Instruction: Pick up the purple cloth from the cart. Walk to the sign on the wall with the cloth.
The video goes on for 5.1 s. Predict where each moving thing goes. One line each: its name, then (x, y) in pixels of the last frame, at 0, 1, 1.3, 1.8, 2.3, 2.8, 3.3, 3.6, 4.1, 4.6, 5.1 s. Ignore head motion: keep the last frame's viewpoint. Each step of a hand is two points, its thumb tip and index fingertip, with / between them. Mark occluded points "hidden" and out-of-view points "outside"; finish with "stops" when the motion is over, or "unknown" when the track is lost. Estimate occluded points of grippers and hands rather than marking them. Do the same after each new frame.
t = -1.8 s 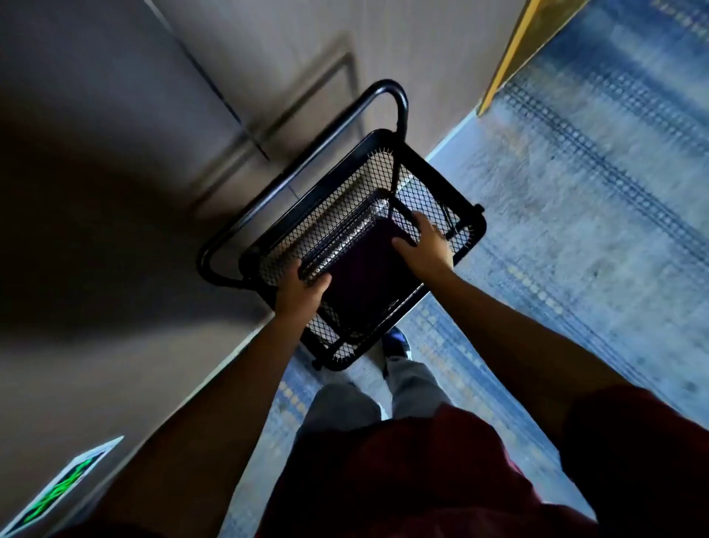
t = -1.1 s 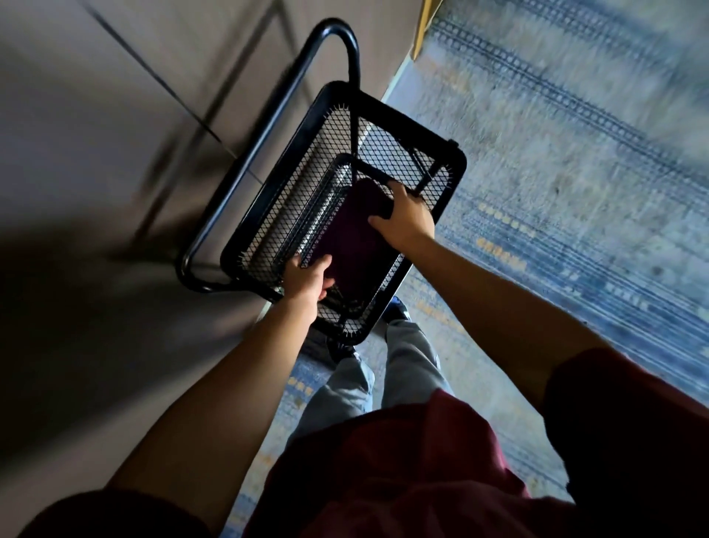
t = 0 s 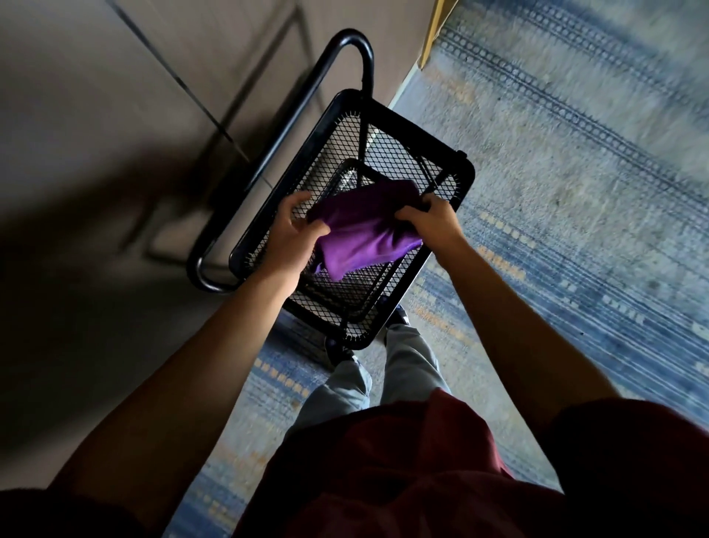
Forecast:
purple cloth: (363, 227) (336, 168) (310, 86) outside outside outside outside outside outside outside outside
left hand: (327, 229)/(318, 198) (265, 101)/(233, 27) outside unknown
right hand: (394, 214)/(406, 214) (398, 151)/(402, 106) (419, 36)/outside outside outside outside outside outside outside outside outside

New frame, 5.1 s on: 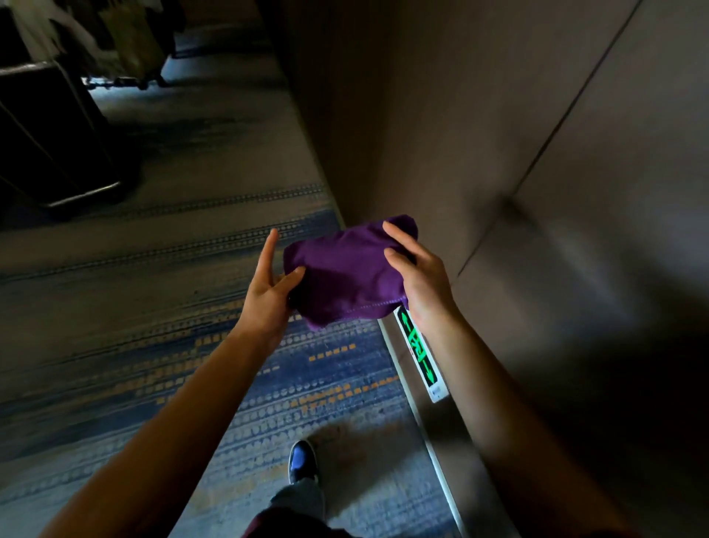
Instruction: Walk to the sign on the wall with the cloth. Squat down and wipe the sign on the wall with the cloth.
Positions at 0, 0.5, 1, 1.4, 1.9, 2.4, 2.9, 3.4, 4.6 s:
purple cloth: (348, 273) (345, 180) (350, 114) (367, 133) (367, 215) (339, 270) (343, 250) (347, 278) (383, 339)
left hand: (307, 274)/(280, 233) (322, 162)/(319, 139) (324, 103)/(334, 89) (359, 107)/(369, 111) (383, 189)/(392, 189) (365, 243)/(371, 244) (367, 234)/(371, 243) (366, 260)/(372, 271) (390, 328)/(395, 335)
right hand: (382, 253)/(382, 225) (373, 170)/(379, 146) (371, 110)/(375, 86) (389, 138)/(406, 119) (367, 239)/(393, 233) (323, 304)/(343, 332) (323, 279)/(340, 276) (330, 300)/(348, 310) (379, 351)/(390, 359)

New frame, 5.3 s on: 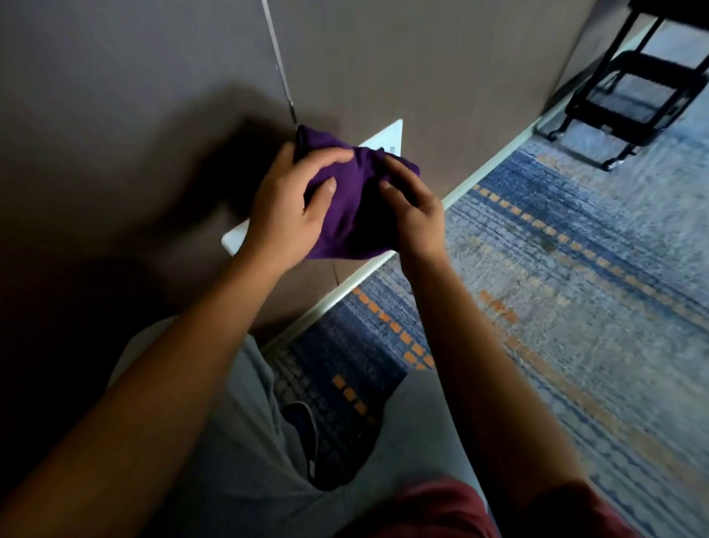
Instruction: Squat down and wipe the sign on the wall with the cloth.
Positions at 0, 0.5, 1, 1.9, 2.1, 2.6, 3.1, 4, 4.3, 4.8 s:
purple cloth: (357, 202) (357, 209) (370, 201) (376, 202) (380, 201) (370, 225) (369, 187) (399, 195) (387, 193) (379, 193)
left hand: (329, 185)/(343, 158) (331, 188)/(321, 129) (351, 184)/(336, 154) (378, 186)/(375, 131) (376, 200)/(371, 141) (364, 179)/(365, 166) (375, 134)/(378, 81) (352, 119)/(388, 55) (352, 112)/(388, 57) (346, 113)/(378, 70)
right hand: (381, 189)/(382, 165) (394, 192)/(395, 168) (392, 166)/(385, 155) (408, 172)/(386, 183) (392, 172)/(400, 165) (379, 183)/(383, 169) (385, 154)/(397, 121) (409, 169)/(427, 154) (403, 169)/(418, 157) (395, 162)/(405, 153)

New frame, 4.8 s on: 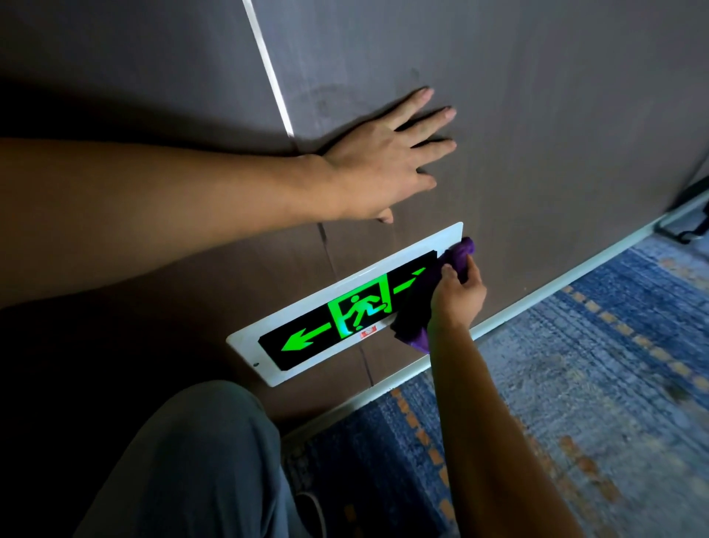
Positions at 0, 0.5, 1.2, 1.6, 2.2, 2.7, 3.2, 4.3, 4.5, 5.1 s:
purple cloth: (428, 297) (426, 290) (411, 291) (441, 290) (388, 308) (415, 287) (400, 311) (372, 328) (397, 298) (321, 346)
left hand: (388, 216)/(431, 173) (384, 218)/(426, 176) (382, 218)/(426, 174) (381, 220)/(424, 177) (377, 223)/(416, 180) (374, 218)/(408, 183) (375, 219)/(406, 187) (375, 220)/(401, 192) (369, 219)/(390, 196) (296, 240)/(331, 207)
right hand: (449, 266)/(465, 256) (441, 268)/(457, 243) (415, 271)/(436, 239) (452, 265)/(478, 238) (402, 289)/(428, 252) (423, 263)/(451, 232) (413, 286)/(445, 253) (383, 299)/(403, 261) (408, 272)/(429, 238) (330, 318)/(346, 278)

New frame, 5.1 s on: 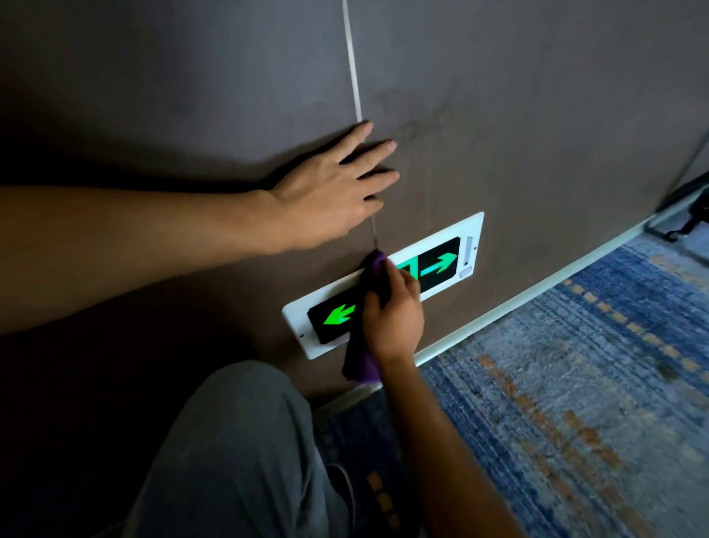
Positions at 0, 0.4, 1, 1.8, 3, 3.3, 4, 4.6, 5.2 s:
purple cloth: (364, 316) (377, 303) (383, 303) (372, 306) (301, 361) (302, 334) (306, 350) (294, 352) (302, 327)
left hand: (350, 221)/(379, 193) (333, 237)/(371, 191) (350, 239)/(382, 189) (350, 239)/(379, 192) (318, 243)/(350, 203) stops
right hand: (373, 292)/(386, 257) (387, 279)/(410, 252) (394, 281)/(415, 256) (380, 287)/(400, 260) (293, 369)/(288, 341) (305, 352)/(300, 313) (290, 366)/(304, 334) (290, 348)/(293, 341) (298, 325)/(304, 315)

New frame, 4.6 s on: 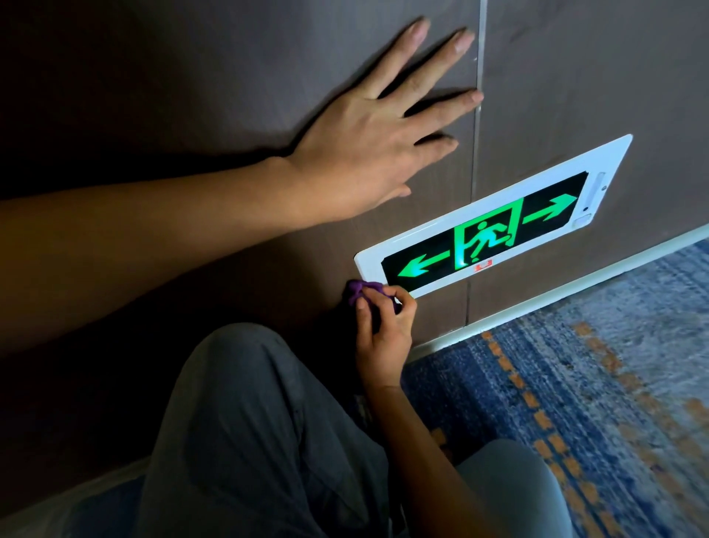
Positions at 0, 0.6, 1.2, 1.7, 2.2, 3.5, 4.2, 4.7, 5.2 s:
purple cloth: (367, 304) (376, 277) (375, 333) (371, 287) (373, 340) (435, 315) (378, 341) (437, 316) (443, 325)
left hand: (409, 179)/(453, 121) (405, 179)/(449, 119) (407, 180)/(446, 132) (408, 179)/(446, 133) (411, 183)/(446, 136) (402, 182)/(443, 134) (421, 183)/(458, 135) (464, 207)/(485, 160) (477, 195)/(509, 145)
right hand: (362, 299)/(365, 292) (373, 275)/(379, 265) (381, 309)/(388, 297) (368, 282)/(375, 270) (380, 318)/(387, 309) (465, 274)/(472, 268) (388, 312)/(393, 305) (463, 280)/(472, 275) (470, 284)/(477, 282)

